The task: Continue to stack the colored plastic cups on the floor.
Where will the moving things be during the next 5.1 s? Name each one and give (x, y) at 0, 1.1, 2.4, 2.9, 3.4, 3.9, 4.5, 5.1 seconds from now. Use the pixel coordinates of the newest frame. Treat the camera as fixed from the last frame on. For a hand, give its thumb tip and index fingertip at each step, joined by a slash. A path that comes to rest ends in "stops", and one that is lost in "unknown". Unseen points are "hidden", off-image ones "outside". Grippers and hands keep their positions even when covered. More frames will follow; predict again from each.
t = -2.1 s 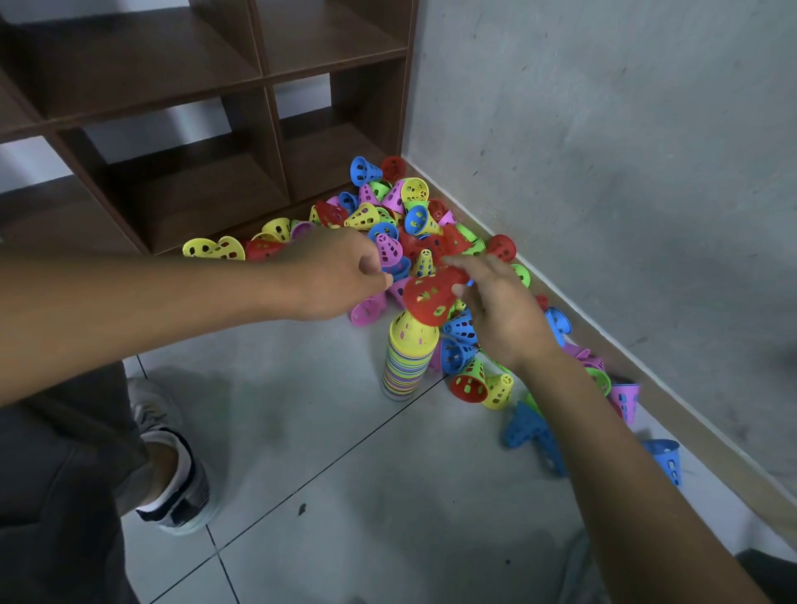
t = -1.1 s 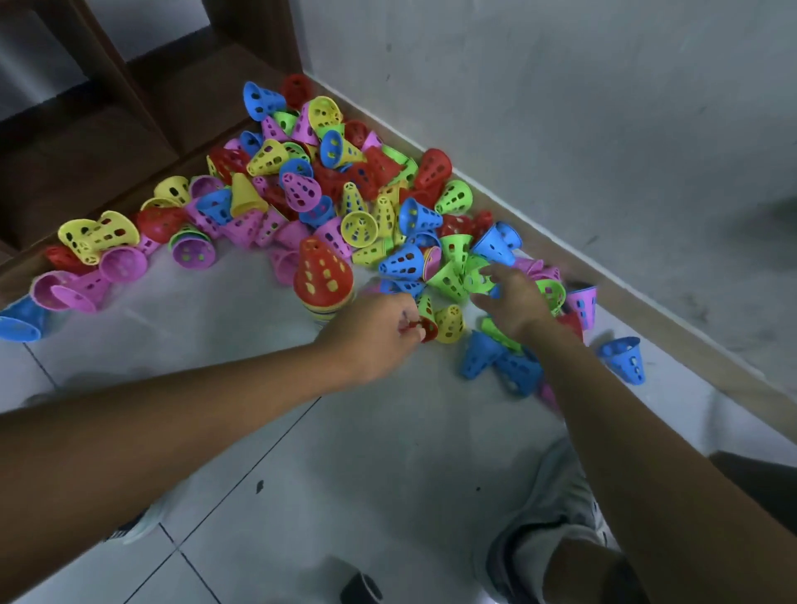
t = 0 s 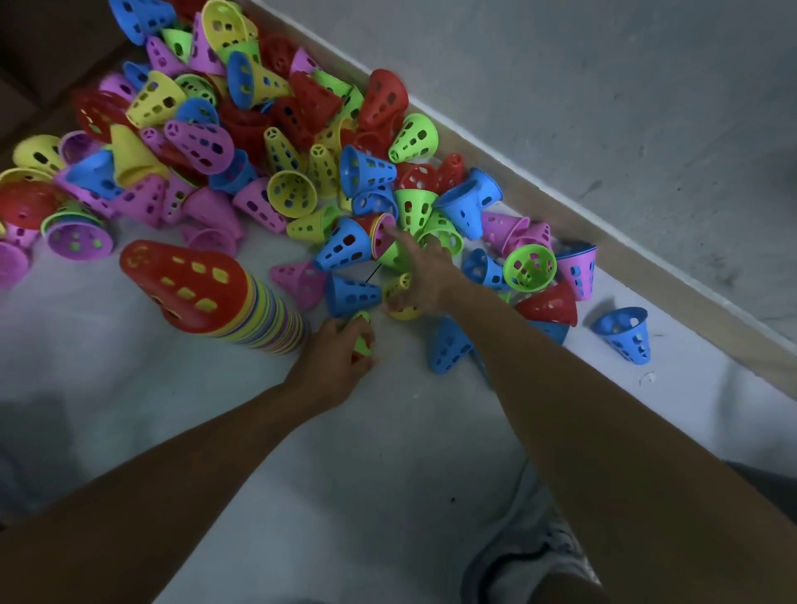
green cup nested over a red cup: (361, 335) (336, 349) (89, 216) (90, 291) (91, 377) hidden hidden hidden
yellow plastic cup: (401, 299) (406, 297) (385, 285) (240, 228) outside (106, 313) outside outside
green plastic cup: (398, 255) (411, 242) (426, 230) (299, 132) (164, 119) (186, 241) outside outside
green plastic cup: (440, 235) (449, 221) (488, 228) (439, 202) (339, 149) (304, 153) (192, 132) (285, 158)
left hand: (373, 361)/(367, 340) (350, 363)/(345, 347) (155, 276)/outside (206, 312)/(54, 91) (132, 295)/(16, 134) (137, 284)/(114, 219) (80, 255)/(60, 177) (92, 278)/(5, 176)
right hand: (383, 310)/(389, 222) (393, 281)/(442, 200) (381, 252)/(471, 199) (208, 171)/(342, 133) (162, 186)/(287, 114) (184, 288)/(275, 132) (61, 354)/(134, 98) (344, 173)/(311, 113)

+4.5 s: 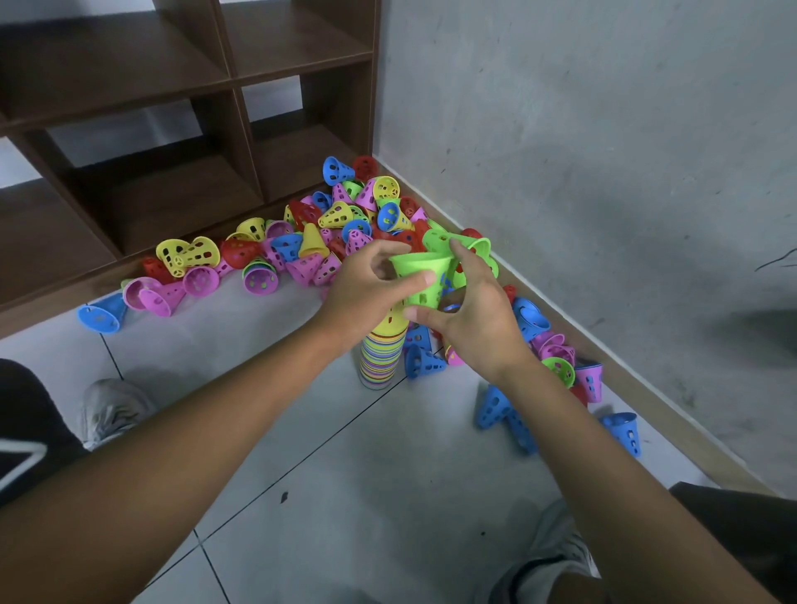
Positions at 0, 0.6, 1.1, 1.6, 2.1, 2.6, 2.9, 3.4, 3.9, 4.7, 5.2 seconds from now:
green plastic cup: (421, 276) (385, 269) (390, 315) hidden hidden hidden hidden hidden hidden hidden hidden
green plastic cup: (461, 248) (473, 263) (437, 265) (391, 276) (391, 304) stops
green plastic cup: (511, 394) (511, 394) (511, 394) (511, 394) (511, 394) (511, 394) (511, 394) (511, 394) (523, 389) (475, 376) (444, 383)
blue plastic cup: (492, 406) (492, 406) (492, 406) (492, 406) (492, 406) (492, 406) (492, 406) (520, 415) (521, 412) (456, 408) (427, 422)
blue plastic cup: (521, 432) (521, 432) (521, 432) (521, 432) (521, 432) (521, 432) (521, 432) (521, 432) (543, 416) (528, 402) (503, 386)
blue plastic cup: hidden hidden hidden hidden hidden hidden (552, 414) (552, 414) (564, 410) (546, 414) (536, 397)
pink plastic cup: (564, 454) (564, 454) (564, 454) (564, 454) (564, 454) (564, 454) (564, 454) (571, 430) (578, 409) (561, 422) (540, 422)
left hand: (430, 277)/(410, 251) (392, 290)/(379, 246) (430, 279)/(418, 240) (409, 277)/(394, 257) (438, 300)/(429, 272) (484, 387)/(479, 363) (504, 418)/(500, 391) (525, 420)/(526, 381) (504, 401)/(558, 379) (481, 402)/(476, 384) (451, 415)/(447, 399)
right hand: (404, 309)/(453, 235) (510, 273)/(508, 252) (468, 281)/(456, 267) (458, 287)/(452, 284) (507, 323)/(506, 321) (529, 410)/(555, 382) (523, 441)/(582, 400) (523, 427)/(573, 408) (524, 417)/(564, 399) (532, 415)/(546, 400) (512, 385)/(526, 385)

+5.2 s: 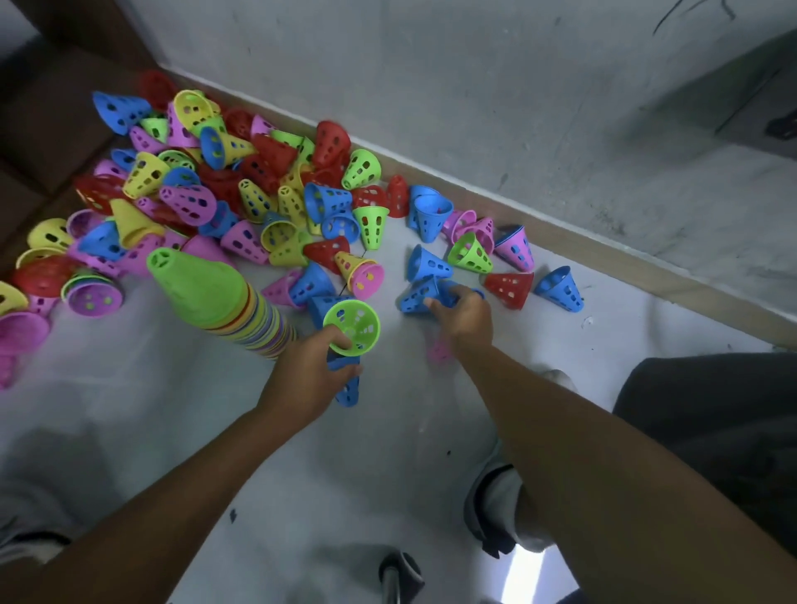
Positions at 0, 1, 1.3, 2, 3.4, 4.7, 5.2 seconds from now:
green plastic cup: (351, 328) (300, 213) (200, 205) (149, 253) (166, 313) hidden hidden
blue plastic cup: (345, 380) (296, 305) (209, 295) (151, 304) (137, 274) (119, 302) (119, 302)
blue plastic cup: (426, 295) (378, 197) (316, 178) (225, 199) (199, 171) (49, 183) (39, 222)
blue plastic cup: (461, 294) (393, 230) (359, 216) (289, 232) (231, 156) (163, 165) (160, 176)
pink plastic cup: (440, 350) (353, 286) (250, 289) outside outside outside outside
blue plastic cup: (427, 265) (356, 307) (23, 465) stops
left hand: (358, 368)/(347, 353) (242, 223)/(237, 283) (96, 202)/(142, 293) (90, 266)/(116, 286) (110, 202)/(161, 235) (56, 214)/(17, 186) (40, 194)/outside
right hand: (427, 296)/(445, 287) (385, 191)/(387, 210) (332, 158)/(336, 183) (236, 162)/(252, 184) (219, 127)/(237, 152) (208, 146)/(204, 163) (223, 146)/(206, 164)

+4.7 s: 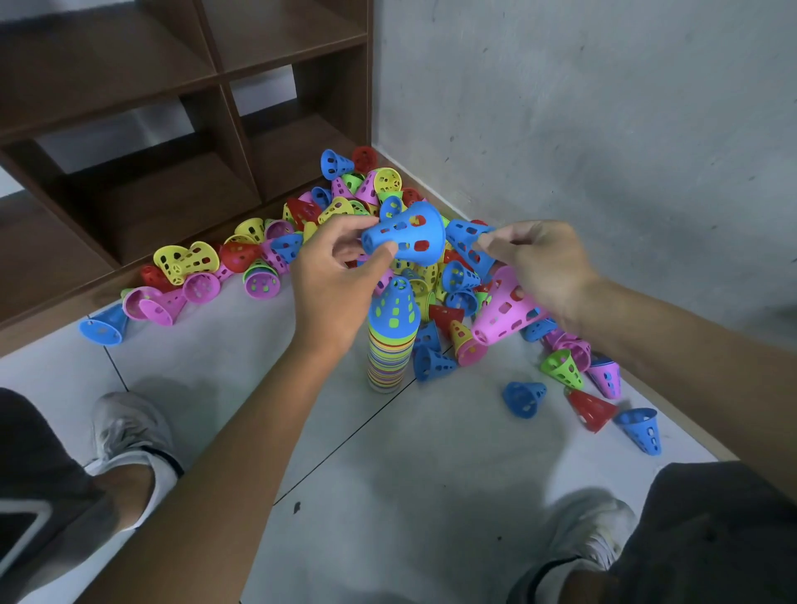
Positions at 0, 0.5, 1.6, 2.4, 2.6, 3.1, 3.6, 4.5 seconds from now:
blue plastic cup: (408, 234) (398, 253) (396, 309) hidden hidden hidden hidden hidden
blue plastic cup: (471, 245) (471, 252) (417, 242) (398, 310) (398, 310) (398, 310) (398, 310) hidden
pink plastic cup: (506, 308) (508, 312) (473, 320) (482, 320) (480, 304) (482, 278) (391, 263) hidden
left hand: (388, 247)/(376, 226) (390, 235)/(385, 203) (403, 240)/(401, 240) (393, 264)/(389, 251) (394, 237)/(403, 233) (477, 306)/(470, 250) (402, 264)/(384, 253) (465, 287)/(463, 277)
right hand: (482, 238)/(474, 247) (490, 241)/(480, 249) (449, 248)/(447, 230) (465, 251)/(464, 238) (473, 237)/(472, 227) (499, 214)/(487, 212) (457, 260)/(458, 251) (549, 307)/(548, 303)

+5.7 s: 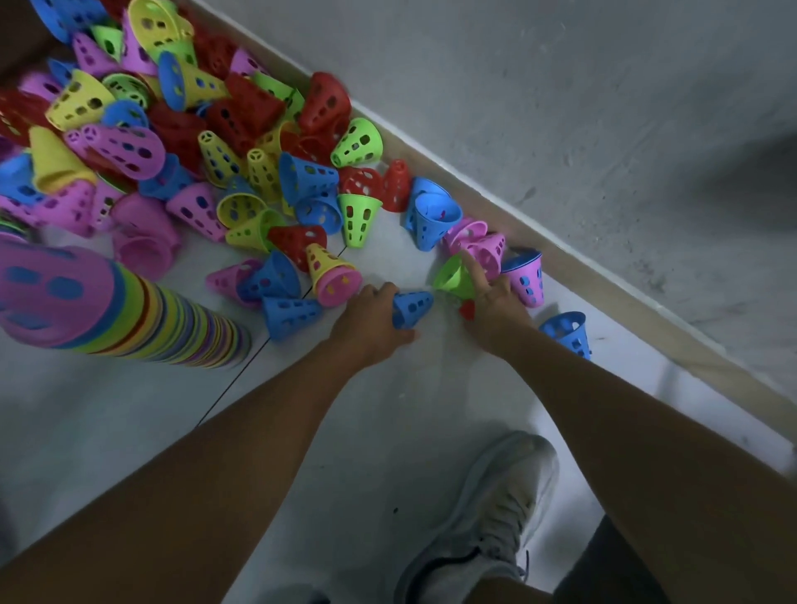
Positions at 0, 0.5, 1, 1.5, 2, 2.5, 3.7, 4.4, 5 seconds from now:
blue plastic cup: (411, 308) (380, 307) (291, 171) hidden hidden hidden hidden hidden hidden
green plastic cup: (455, 278) (431, 286) (391, 256) (111, 113) hidden hidden hidden hidden hidden
red plastic cup: (470, 309) (447, 330) (431, 311) (310, 223) (15, 356) (102, 347) outside (5, 281) outside
left hand: (418, 336)/(395, 296) (399, 335)/(373, 293) (342, 242)/(315, 179) unknown
right hand: (470, 307)/(469, 247) (451, 321)/(442, 271) (394, 273)/(399, 225) (221, 178)/(286, 148) outside/(46, 173) outside/(56, 175) outside outside unknown

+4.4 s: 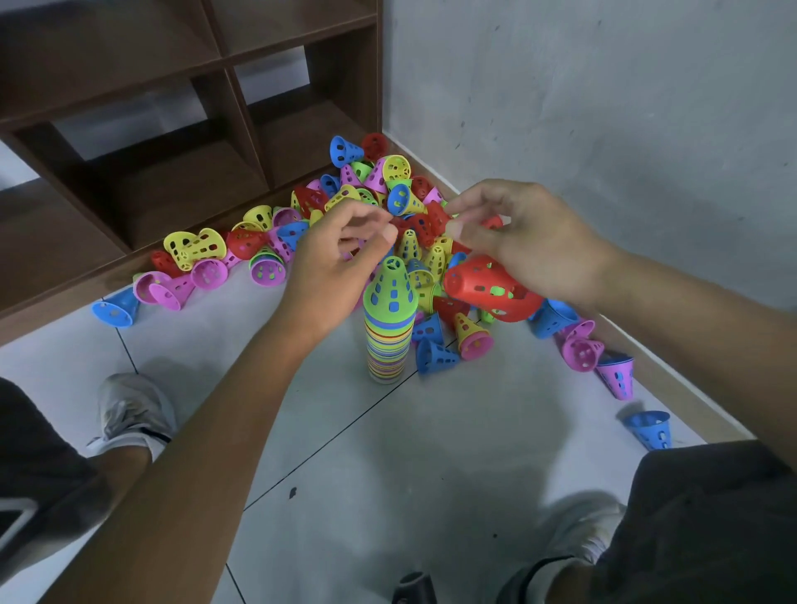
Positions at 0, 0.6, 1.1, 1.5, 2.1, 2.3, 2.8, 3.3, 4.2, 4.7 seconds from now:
red plastic cup: (492, 288) (465, 245) (395, 255) (392, 289) stops
yellow cup nested over a pink cup: (472, 338) (472, 338) (472, 338) (472, 338) (472, 338) (472, 338) (472, 338) (481, 332) (507, 260) (408, 164)
blue plastic cup: (553, 319) (553, 319) (553, 319) (553, 319) (553, 319) (553, 319) (553, 319) (537, 326) (543, 274) (554, 262)
blue plastic cup: (543, 299) (543, 299) (543, 299) (543, 299) (543, 299) (543, 299) (543, 299) (533, 298) (533, 242) (537, 209)
left hand: (391, 228)/(388, 220) (471, 275)/(458, 225) (412, 265)/(394, 237) (395, 256)/(385, 229) (500, 275)/(497, 263) (519, 286)/(519, 277) (486, 319)/(476, 316) (493, 333)/(479, 320) (524, 271)/(509, 246) (429, 179)/(395, 148)
right hand: (450, 224)/(446, 214) (487, 167)/(462, 192) (464, 214)/(454, 218) (471, 232)/(460, 236) (562, 284)/(562, 282) (575, 302)/(582, 288) (549, 318)/(558, 287) (532, 315)/(543, 286) (530, 263)/(545, 248) (543, 242)/(555, 218)

